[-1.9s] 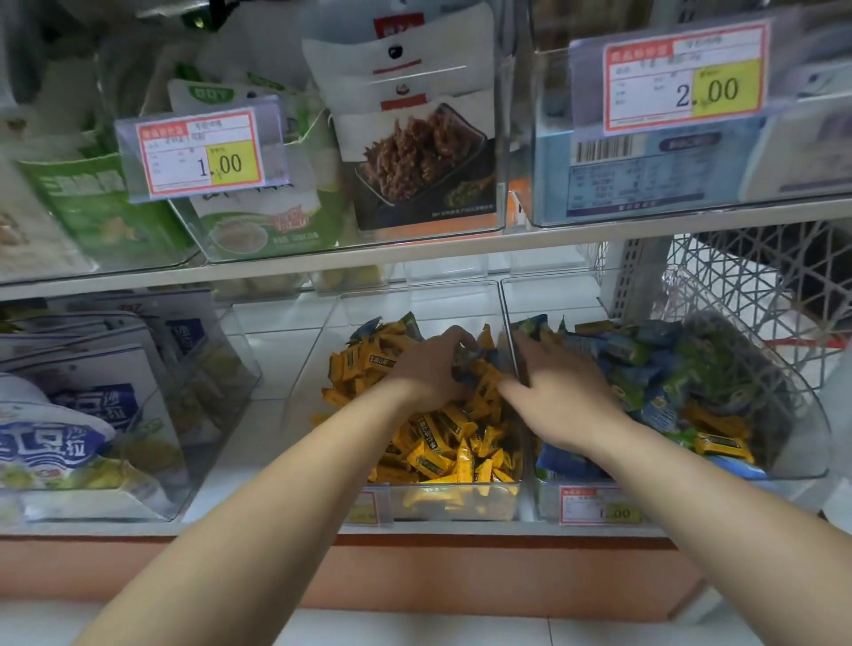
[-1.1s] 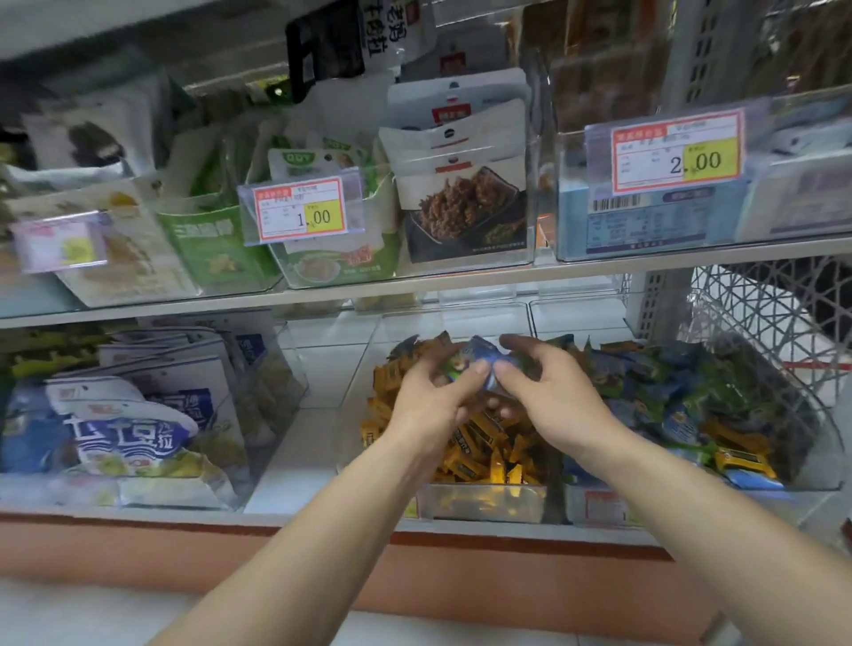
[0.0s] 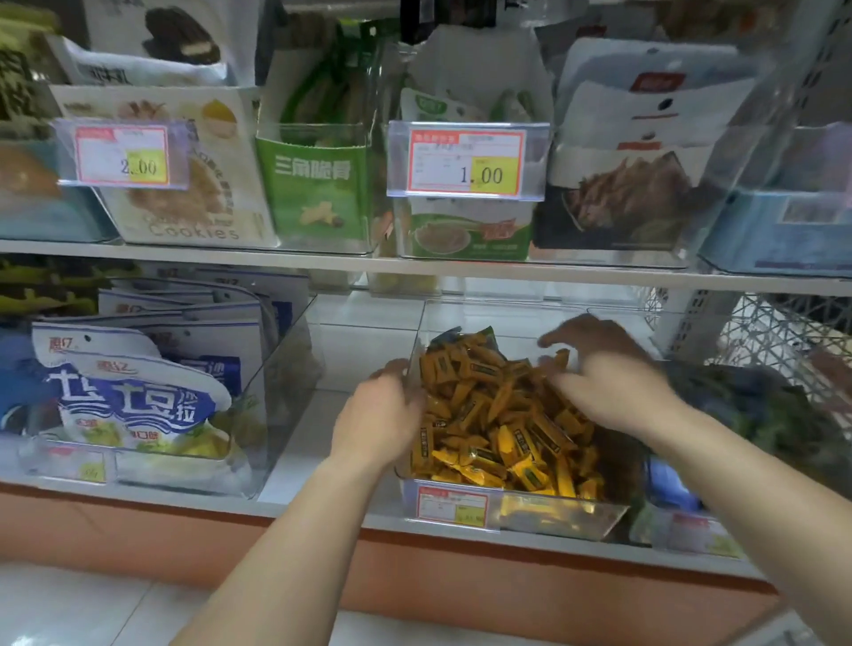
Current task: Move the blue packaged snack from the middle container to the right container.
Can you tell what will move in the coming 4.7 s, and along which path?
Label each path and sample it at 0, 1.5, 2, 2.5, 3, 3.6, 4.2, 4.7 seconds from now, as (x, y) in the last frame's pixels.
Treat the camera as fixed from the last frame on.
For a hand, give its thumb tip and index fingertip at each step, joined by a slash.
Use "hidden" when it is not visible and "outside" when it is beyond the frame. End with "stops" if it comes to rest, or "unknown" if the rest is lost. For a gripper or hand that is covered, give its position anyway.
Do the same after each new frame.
blue and green snack packet: hidden hidden (435, 343) (391, 354) (386, 348) (374, 350) (384, 355) (389, 357)
blue and green snack packet: (446, 338) (446, 338) (448, 343) (449, 346) (427, 351) (395, 351) (404, 357) (409, 358)
pile of yellow snack packets: (499, 420) (499, 420) (499, 420) (499, 420) (499, 420) (499, 420) (499, 420) (511, 432)
left hand: (421, 388)/(409, 358) (430, 387)/(421, 362) (445, 349)/(430, 322) (400, 352)/(394, 344) (394, 351)/(395, 336) (401, 345)/(393, 339) (412, 353)/(402, 351) (416, 357)/(407, 353)
right hand: (538, 360)/(538, 345) (479, 351)/(489, 339) (452, 351)/(450, 336) (452, 341)/(443, 335) (444, 345)/(441, 339) (440, 323)/(431, 324) (477, 345)/(496, 365) (449, 371)/(464, 370)

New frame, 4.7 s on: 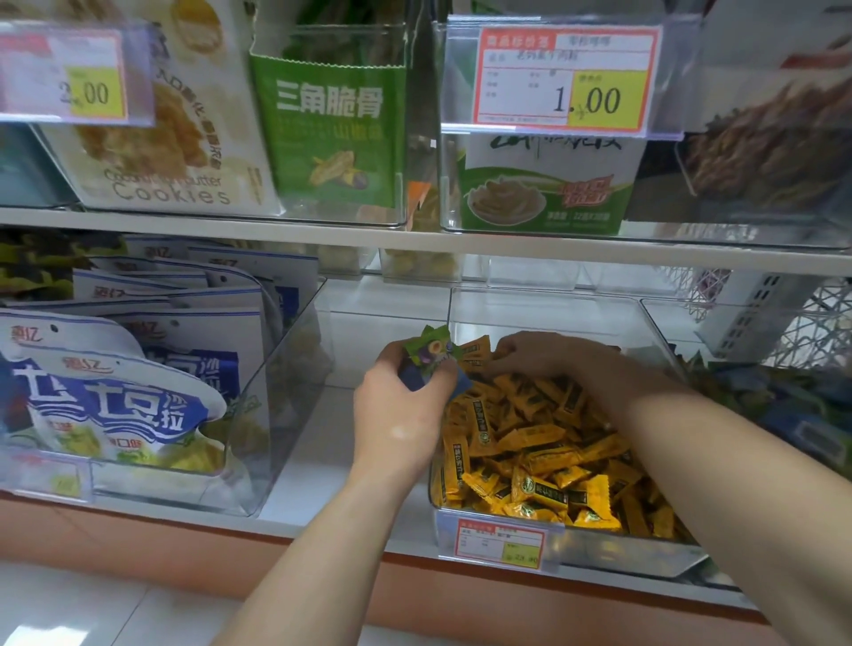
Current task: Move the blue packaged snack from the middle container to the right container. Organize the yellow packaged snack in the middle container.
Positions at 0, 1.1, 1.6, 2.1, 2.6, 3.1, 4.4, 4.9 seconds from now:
blue and green snack packet: hidden (528, 400) (527, 349) (538, 359) (525, 358) (535, 330) hidden hidden
left hand: (450, 358)/(438, 352) (450, 360)/(440, 355) (449, 359)/(438, 353) (448, 360)/(436, 351) (448, 360)/(438, 349) (451, 351)/(441, 346) (659, 371)/(626, 332) (446, 382)/(442, 346)
right hand: (477, 369)/(493, 368) (527, 401)/(514, 372) (517, 351)/(525, 349) (528, 370)/(538, 361) (505, 343)/(487, 343) (511, 340)/(512, 322) (776, 351)/(765, 338) (501, 359)/(496, 350)

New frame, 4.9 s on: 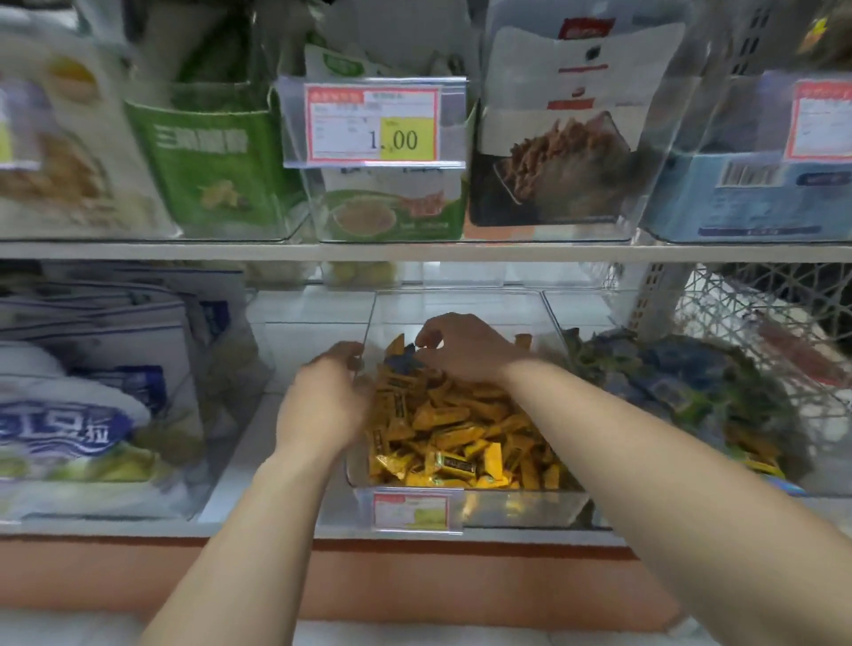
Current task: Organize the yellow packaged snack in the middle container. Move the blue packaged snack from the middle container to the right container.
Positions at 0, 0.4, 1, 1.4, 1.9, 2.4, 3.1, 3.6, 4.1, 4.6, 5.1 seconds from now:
bunch of blue snack packets: (403, 360) (397, 353) (417, 335) (438, 358) (440, 355) (479, 358) (626, 329) (626, 358) hidden hidden hidden
blue and green snack packet: hidden hidden hidden hidden hidden hidden hidden (455, 368) (564, 366) hidden hidden
pile of yellow snack packets: (459, 426) (459, 426) (459, 426) (459, 426) (459, 426) (459, 426) (459, 426) (459, 426) (459, 426) (459, 426) (498, 427)
left hand: (364, 376)/(362, 344) (365, 363)/(365, 340) (366, 364)/(361, 340) (462, 370)/(414, 298) (466, 374)/(448, 338) (477, 357)/(478, 360) (568, 366)/(538, 336) (467, 369)/(462, 356) (564, 350)/(555, 324) (540, 349)/(526, 330) (531, 372)/(521, 364)
right hand: (418, 352)/(417, 344) (381, 365)/(400, 360) (420, 326)/(424, 307) (433, 332)/(434, 310) (457, 389)/(455, 328) (485, 351)/(475, 326) (586, 321)/(585, 303) (602, 361)/(607, 322) (547, 335)/(533, 342) (586, 329)/(591, 309) (573, 372)/(558, 321)

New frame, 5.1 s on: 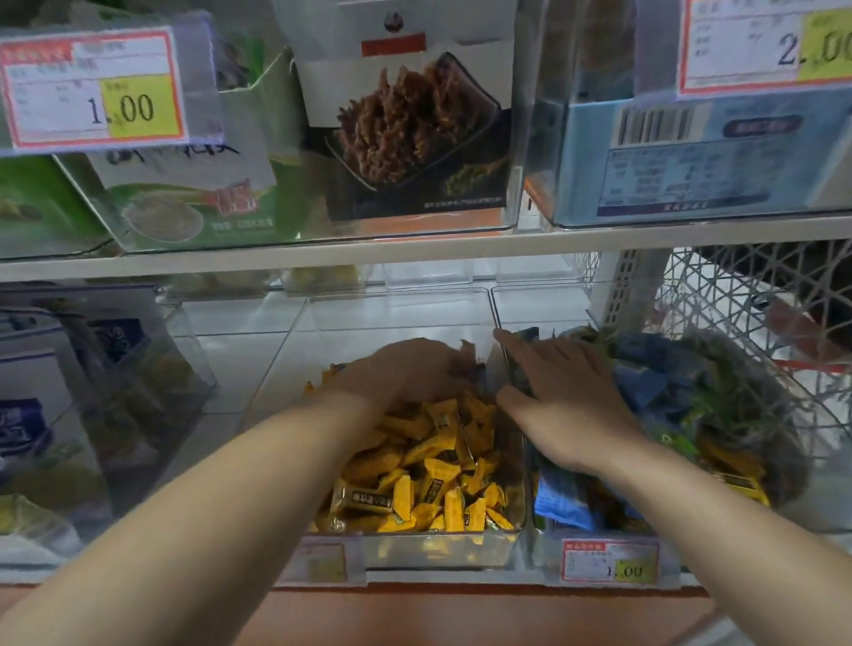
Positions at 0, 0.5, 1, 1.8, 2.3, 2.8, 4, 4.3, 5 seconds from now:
blue and green snack packet: hidden (470, 373) (460, 334) hidden hidden hidden hidden hidden hidden
pile of yellow snack packets: (419, 453) (409, 448) (409, 448) (389, 453) (410, 444) (411, 441) (367, 439) (358, 452) (393, 438)
left hand: (476, 381)/(471, 371) (476, 344)/(479, 333) (436, 310)/(443, 316) (411, 404)/(395, 397) (467, 367)/(473, 349) (462, 386)/(453, 374) (267, 423)/(255, 377) (243, 431)/(255, 407) (245, 425)/(261, 403)
right hand: (503, 385)/(495, 324) (502, 385)/(496, 321) (487, 380)/(495, 319) (485, 394)/(504, 338) (487, 393)/(496, 353) (490, 394)/(497, 355) (528, 368)/(534, 353) (298, 409)/(305, 382) (379, 387)/(408, 384)

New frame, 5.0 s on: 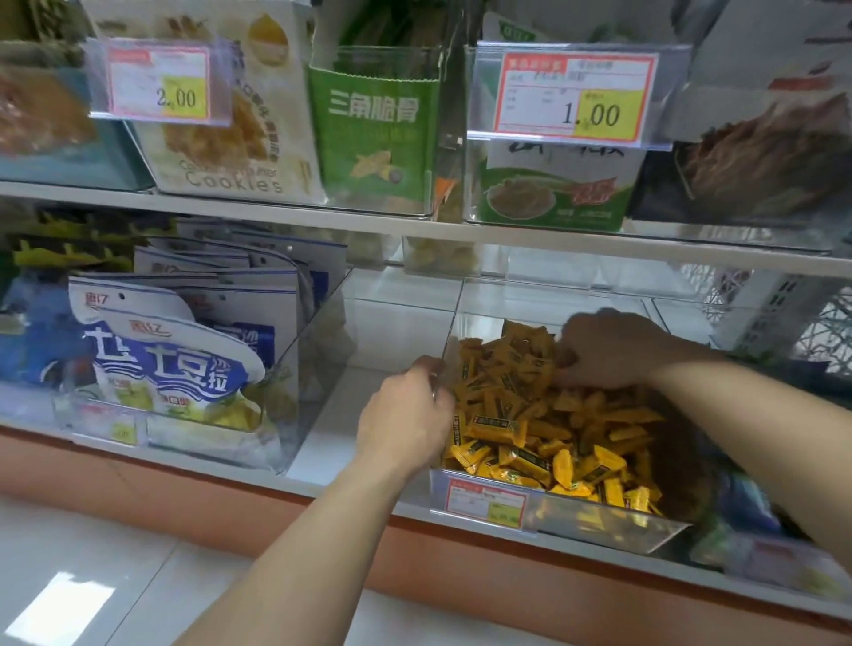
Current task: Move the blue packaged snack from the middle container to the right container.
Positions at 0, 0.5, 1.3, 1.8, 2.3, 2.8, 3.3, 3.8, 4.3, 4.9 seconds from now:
blue and green snack packet: hidden hidden hidden (477, 356) (407, 352) (422, 366) (422, 368) (429, 369) (425, 366) (540, 336)
blue and green snack packet: hidden hidden hidden hidden hidden (478, 455) (476, 452) (472, 465) (485, 425) (608, 365)
pile of yellow snack packets: (546, 420) (546, 428) (544, 418) (556, 428) (549, 406) (564, 426) (574, 427) stops
left hand: (441, 382)/(446, 365) (438, 384)/(441, 365) (449, 383)/(446, 369) (488, 385)/(457, 335) (413, 359)/(403, 349) (431, 373)/(419, 366) (431, 377)/(425, 367) (435, 378)/(431, 370) (431, 372)/(427, 363) (534, 336)/(536, 333)
right hand: (547, 371)/(571, 373) (492, 417)/(492, 404) (458, 402)/(454, 399) (490, 319)/(483, 327) (450, 467)/(439, 441) (479, 402)/(483, 394) (471, 478)/(464, 452) (469, 483)/(457, 449) (476, 429)/(481, 414) (581, 347)/(585, 349)

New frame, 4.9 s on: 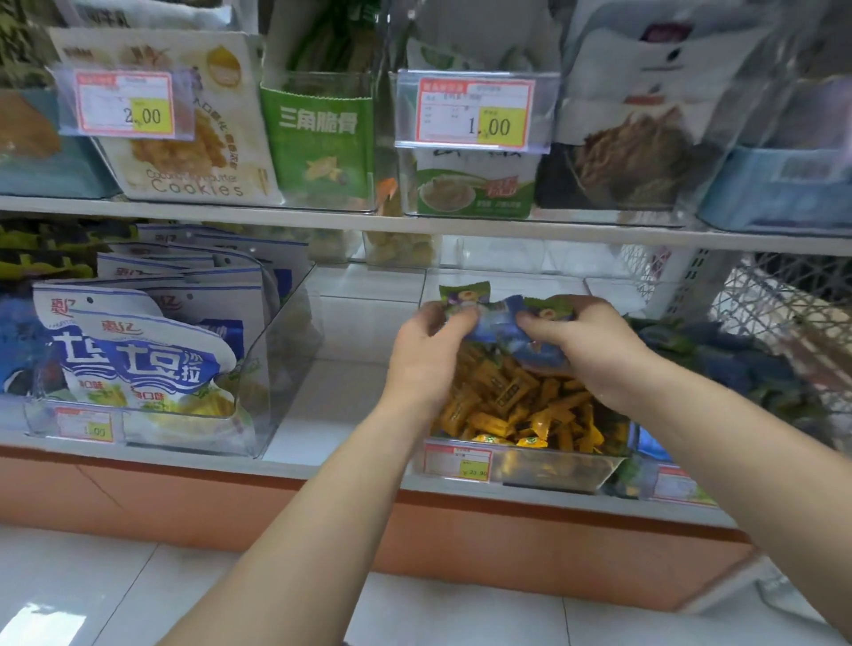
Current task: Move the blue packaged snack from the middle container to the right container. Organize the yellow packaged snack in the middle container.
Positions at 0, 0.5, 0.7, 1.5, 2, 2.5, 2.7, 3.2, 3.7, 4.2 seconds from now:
blue and green snack packet: (477, 310) (548, 329) (579, 334) (692, 306) hidden hidden hidden hidden hidden hidden
blue and green snack packet: (538, 333) (585, 364) (604, 364) (698, 318) hidden hidden hidden hidden hidden hidden
pile of yellow snack packets: (519, 400) (519, 400) (519, 400) (515, 369) (538, 379) (513, 368) (512, 367) (509, 367) (511, 368) (514, 393)
left hand: (471, 311)/(474, 309) (535, 322)/(523, 313) (575, 335)/(565, 323) (613, 387)/(580, 353) (502, 352)/(489, 322) (418, 380)/(411, 359) (415, 379)/(410, 356) (420, 379)/(413, 358) (422, 380)/(416, 362) (444, 340)/(442, 318)
right hand: (513, 319)/(518, 321) (592, 325)/(574, 326) (600, 307)/(591, 316) (678, 307)/(690, 289) (616, 331)/(634, 301) (432, 410)/(419, 412) (452, 422)/(441, 417) (431, 420)/(426, 425) (442, 426)/(425, 420) (508, 340)/(513, 319)

